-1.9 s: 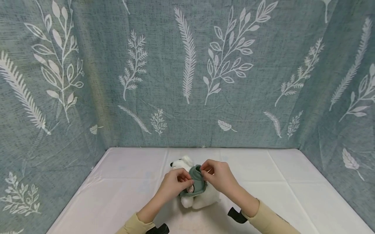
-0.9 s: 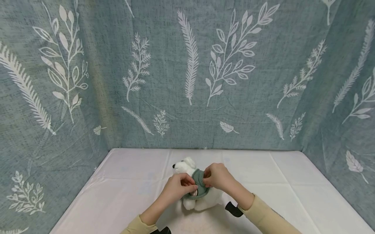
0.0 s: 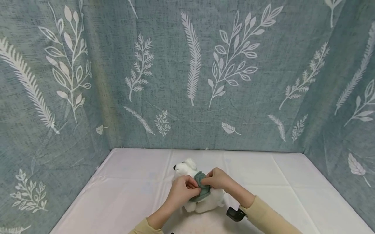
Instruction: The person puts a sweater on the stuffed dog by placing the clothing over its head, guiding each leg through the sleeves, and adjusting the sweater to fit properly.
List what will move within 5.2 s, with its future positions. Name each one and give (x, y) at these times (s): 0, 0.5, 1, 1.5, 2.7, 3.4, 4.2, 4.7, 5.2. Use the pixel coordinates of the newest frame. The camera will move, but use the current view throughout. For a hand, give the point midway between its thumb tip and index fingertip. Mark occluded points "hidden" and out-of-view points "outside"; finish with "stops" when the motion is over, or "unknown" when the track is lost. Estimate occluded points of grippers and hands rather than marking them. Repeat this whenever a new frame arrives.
small green dog sweater: (201, 186) (202, 188) (202, 186) (204, 186) (199, 186) (200, 186) (195, 187) (192, 186) (191, 186)
left hand: (192, 186) (190, 192) (194, 188) (195, 190) (187, 190) (190, 181) (178, 183) (178, 176) (190, 172)

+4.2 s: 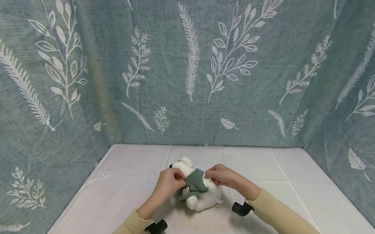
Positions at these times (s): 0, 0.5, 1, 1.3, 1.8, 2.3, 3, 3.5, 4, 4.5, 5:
white plush dog: (196, 185) (196, 185) (198, 188) (200, 188) (199, 186) (197, 185) (199, 182) (196, 176) (197, 181) (200, 186) (198, 186)
small green dog sweater: (194, 183) (191, 182) (190, 182) (191, 181) (189, 179) (189, 178) (193, 175) (197, 170) (199, 178) (206, 181) (202, 179)
left hand: (177, 180) (177, 173) (189, 168) (187, 164) (177, 170) (177, 186) (180, 179) (180, 166) (186, 168) (193, 171) (183, 169)
right hand: (198, 177) (199, 176) (197, 182) (200, 181) (197, 180) (190, 168) (195, 171) (200, 171) (198, 187) (204, 195) (203, 181)

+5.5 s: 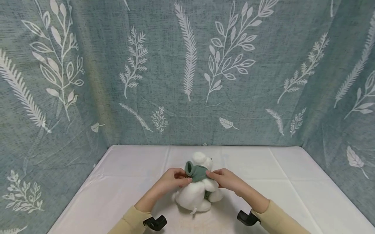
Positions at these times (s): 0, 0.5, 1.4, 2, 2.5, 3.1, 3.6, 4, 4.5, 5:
white plush dog: (198, 185) (203, 189) (205, 191) (205, 192) stops
small green dog sweater: (198, 173) (201, 177) (205, 178) (206, 178) (207, 178) (206, 178) (207, 178) stops
left hand: (184, 176) (190, 185) (188, 173) (192, 173) (191, 167) (197, 178) (196, 175) (199, 177) (198, 177) (195, 176)
right hand: (199, 173) (200, 170) (212, 172) (210, 177) (213, 174) (204, 178) (202, 179) (200, 178) (204, 180) (208, 187)

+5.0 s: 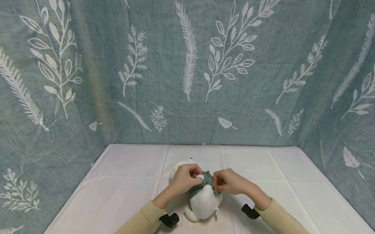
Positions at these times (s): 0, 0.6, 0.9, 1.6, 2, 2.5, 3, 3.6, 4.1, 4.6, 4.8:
white plush dog: (203, 193) (202, 193) (202, 194) (202, 193) (203, 191) (202, 190) (204, 181) (206, 162) (206, 164) (205, 172) (205, 171)
small green dog sweater: (207, 180) (208, 180) (208, 181) (199, 186) (199, 183) (200, 184) (207, 180) (209, 173) (209, 176) (211, 184) (211, 184)
left hand: (194, 176) (196, 177) (197, 179) (195, 172) (191, 167) (187, 176) (189, 171) (192, 165) (191, 169) (186, 171) (181, 153)
right hand: (207, 186) (205, 185) (204, 187) (206, 191) (212, 166) (203, 177) (205, 173) (208, 168) (210, 173) (211, 174) (211, 160)

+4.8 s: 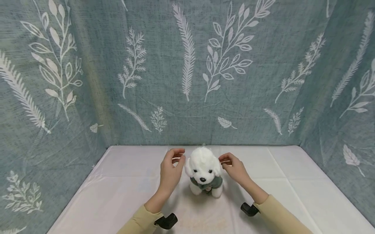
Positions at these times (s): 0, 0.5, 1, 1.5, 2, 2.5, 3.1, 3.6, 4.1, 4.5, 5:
small green dog sweater: (211, 184) (213, 185) (208, 183) (204, 181) (204, 181) (208, 183) (206, 182) (208, 182) (207, 183) (207, 183) (204, 185)
left hand: (180, 154) (199, 158) (188, 153) (185, 150) (194, 156) (193, 156) (192, 156) (193, 157) (193, 158) (192, 155) (180, 146)
right hand: (211, 160) (202, 153) (205, 160) (210, 170) (205, 180) (216, 187) (209, 169) (207, 168) (204, 167) (205, 166) (199, 163)

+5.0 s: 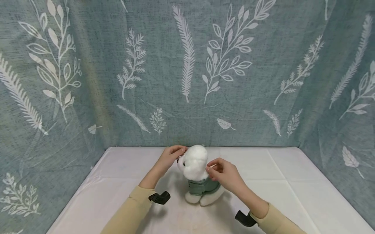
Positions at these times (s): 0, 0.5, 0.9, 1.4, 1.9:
left hand: (180, 147) (181, 149) (179, 150) (176, 154) (179, 158)
right hand: (199, 165) (192, 166) (191, 164) (192, 163) (200, 162)

